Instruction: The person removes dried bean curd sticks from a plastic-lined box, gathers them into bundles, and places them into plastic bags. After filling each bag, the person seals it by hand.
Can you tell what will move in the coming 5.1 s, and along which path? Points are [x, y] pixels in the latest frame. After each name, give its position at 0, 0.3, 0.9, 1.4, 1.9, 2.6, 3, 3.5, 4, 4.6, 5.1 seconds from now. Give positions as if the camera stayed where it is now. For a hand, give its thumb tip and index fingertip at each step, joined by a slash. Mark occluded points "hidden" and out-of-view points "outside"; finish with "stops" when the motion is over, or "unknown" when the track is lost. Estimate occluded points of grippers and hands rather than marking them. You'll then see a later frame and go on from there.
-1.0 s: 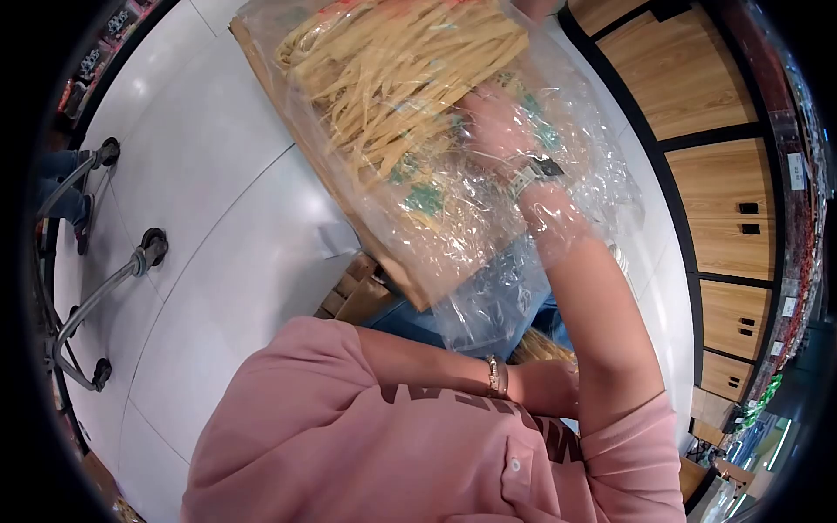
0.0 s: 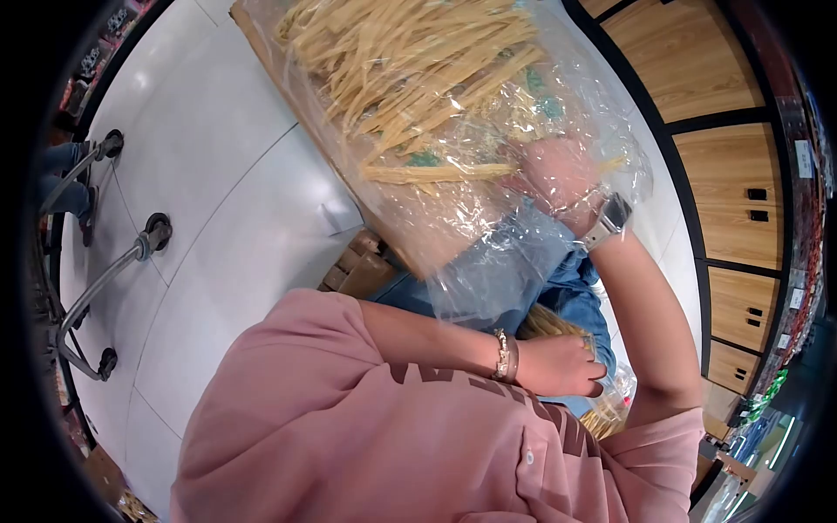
small bunch of dried bean curd sticks: [477, 171] [483, 181] [516, 211] [703, 390] [637, 400] [592, 424] [577, 433] [613, 439] [629, 423] [639, 407] [653, 391]
narrow clear bag of bean curd sticks: [556, 327] [553, 328] [559, 328] [598, 370] [613, 385] [568, 363] [559, 364] [598, 405] [612, 384] [612, 365] [605, 352]
left hand: [574, 389]/[588, 384] [571, 390]/[586, 386] [575, 386]/[589, 384] [628, 351]/[632, 353] [649, 375]/[652, 376] [582, 448]/[581, 443] [566, 453]/[562, 449] [607, 396]/[613, 396] [621, 358]/[626, 370] [655, 350]/[658, 351] unknown
right hand: [509, 179]/[519, 162] [515, 189]/[512, 177] [553, 224]/[550, 208] [727, 449]/[730, 438] [675, 427]/[679, 402] [620, 485]/[626, 473] [602, 489]/[611, 472] [652, 481]/[656, 467] [659, 459]/[661, 445] [674, 434]/[676, 421] unknown

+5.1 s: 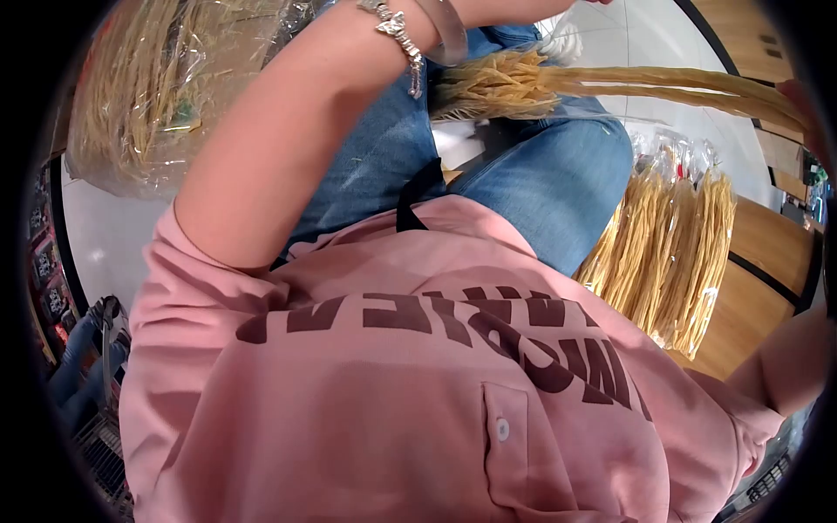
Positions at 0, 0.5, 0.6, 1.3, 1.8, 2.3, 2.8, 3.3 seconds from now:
small bunch of dried bean curd sticks: [664, 120] [668, 77] [646, 77] [576, 72] [543, 65] [529, 69] hidden hidden
narrow clear bag of bean curd sticks: [502, 92] [481, 82] [479, 81] [474, 72] [479, 76] [470, 80] [478, 101] hidden

